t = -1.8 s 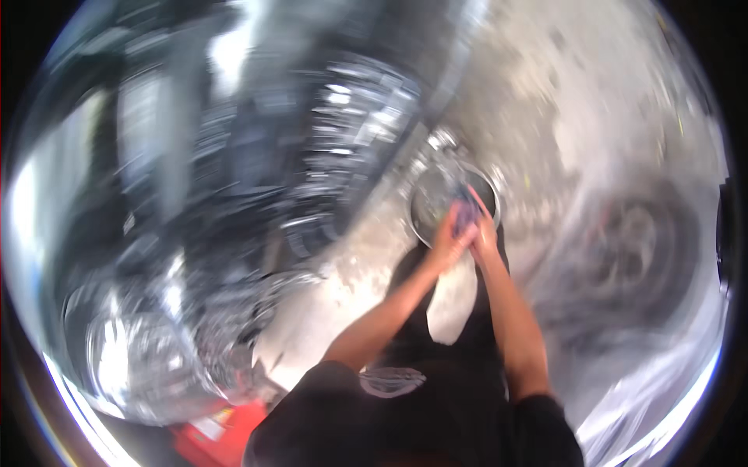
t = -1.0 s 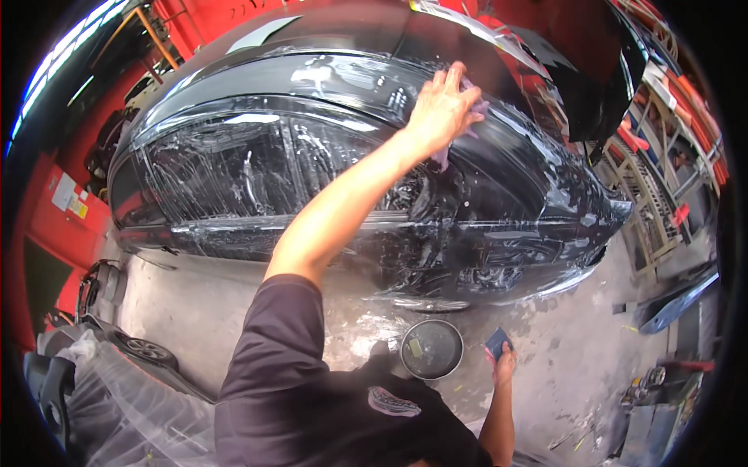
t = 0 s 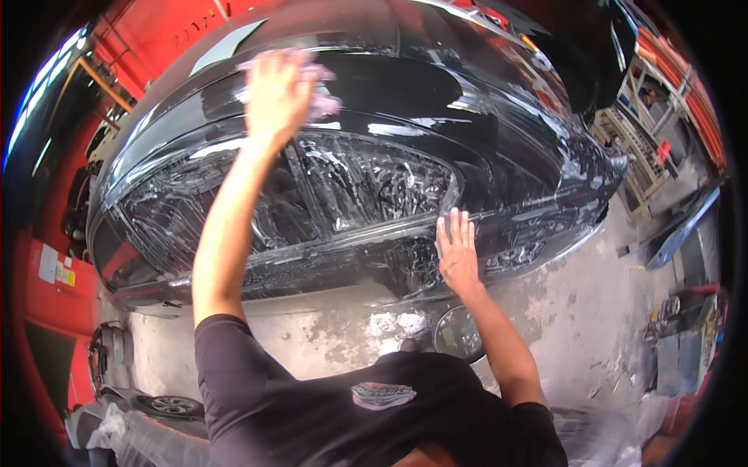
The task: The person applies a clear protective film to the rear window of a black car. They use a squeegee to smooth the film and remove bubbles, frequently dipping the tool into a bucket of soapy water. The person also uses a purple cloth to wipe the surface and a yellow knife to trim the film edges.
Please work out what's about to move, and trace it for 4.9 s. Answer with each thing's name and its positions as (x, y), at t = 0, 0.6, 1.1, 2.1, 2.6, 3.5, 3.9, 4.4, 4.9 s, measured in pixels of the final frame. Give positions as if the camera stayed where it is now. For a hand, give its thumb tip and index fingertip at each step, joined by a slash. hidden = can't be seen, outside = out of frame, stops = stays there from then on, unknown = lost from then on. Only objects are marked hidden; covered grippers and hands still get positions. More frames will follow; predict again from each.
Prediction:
purple cloth: (304, 84) (230, 119) (123, 186) (205, 138) (359, 120) (538, 124) (571, 152) (566, 157) (486, 115)
left hand: (313, 73)/(306, 54) (251, 130)/(229, 107) (123, 183)/(114, 183) (217, 141)/(206, 127) (389, 142)/(392, 121) (553, 132)/(546, 111) (589, 146)/(586, 132) (566, 174)/(577, 158) (490, 140)/(500, 114)
right hand: (446, 247)/(442, 217) (443, 240)/(445, 215) (455, 239)/(453, 214) (449, 242)/(447, 218) (439, 248)/(438, 219) (447, 254)/(440, 229) (447, 258)/(436, 237) (452, 254)/(443, 229) (451, 249)/(446, 226)

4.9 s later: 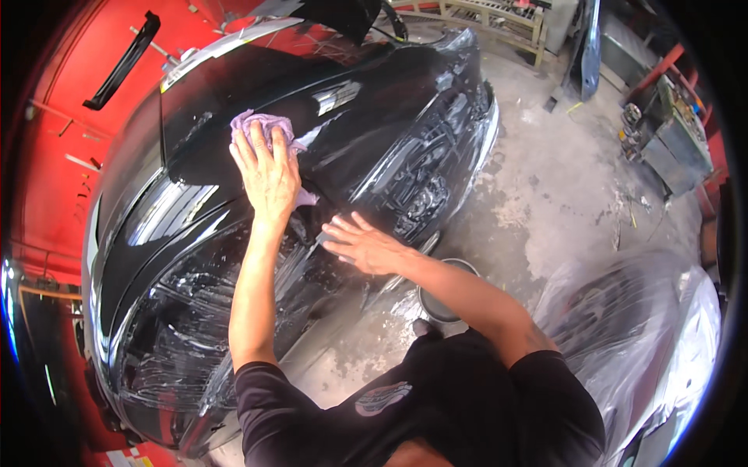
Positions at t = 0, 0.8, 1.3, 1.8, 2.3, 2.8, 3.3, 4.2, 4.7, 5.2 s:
purple cloth: (269, 138) (414, 82) (452, 67) (457, 55) (448, 63) (440, 69) (461, 55) (431, 143) (455, 80) (384, 171)
dark blue squeegee: (326, 239) (549, 207) (550, 236) (568, 265) (563, 246) (563, 279) (573, 272) (558, 289) (570, 272) (564, 275)
left hand: (292, 152)/(278, 126) (421, 56)/(407, 58) (455, 38)/(446, 39) (464, 33)/(452, 34) (445, 50)/(436, 48) (445, 77)/(446, 62) (472, 47)/(466, 42) (433, 166)/(437, 142) (465, 97)/(461, 74) (393, 186)/(385, 162)
right hand: (344, 258)/(326, 242) (554, 207)/(550, 203) (553, 229)/(550, 231) (572, 259)/(569, 261) (568, 237)/(563, 240) (566, 271)/(563, 274) (579, 268)/(575, 270) (563, 282)/(561, 282) (576, 265)/(572, 268) (567, 266)/(564, 268)

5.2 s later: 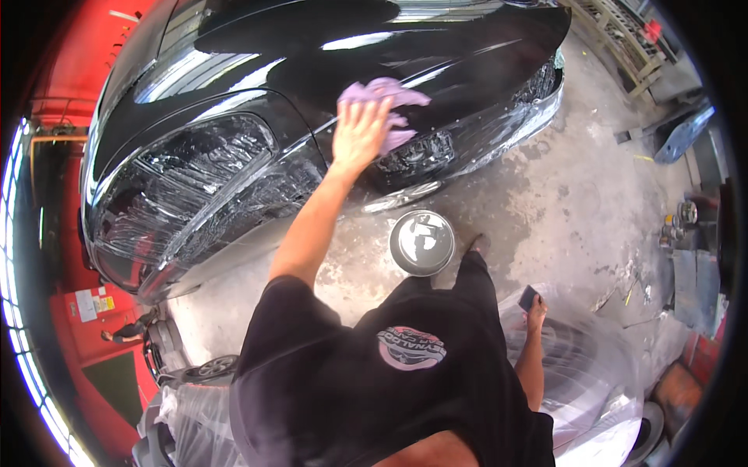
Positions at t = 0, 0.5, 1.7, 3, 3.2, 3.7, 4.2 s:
purple cloth: (385, 105) (346, 140) (362, 164) (450, 171) (451, 167) (515, 92) (518, 83)
dark blue squeegee: (529, 299) (517, 300) (519, 289) (522, 321) (499, 332) (513, 318) (514, 331)
left hand: (389, 124)/(389, 97) (349, 168)/(358, 142) (341, 191)/(364, 177) (431, 183)/(441, 177) (436, 177)/(446, 172) (507, 96)/(521, 87) (523, 90)/(528, 85)
right hand: (537, 293)/(535, 292) (525, 296)/(525, 292) (528, 286)/(525, 283) (530, 323)/(527, 319) (509, 331)/(506, 328) (521, 319)/(519, 316) (522, 329)/(518, 326)

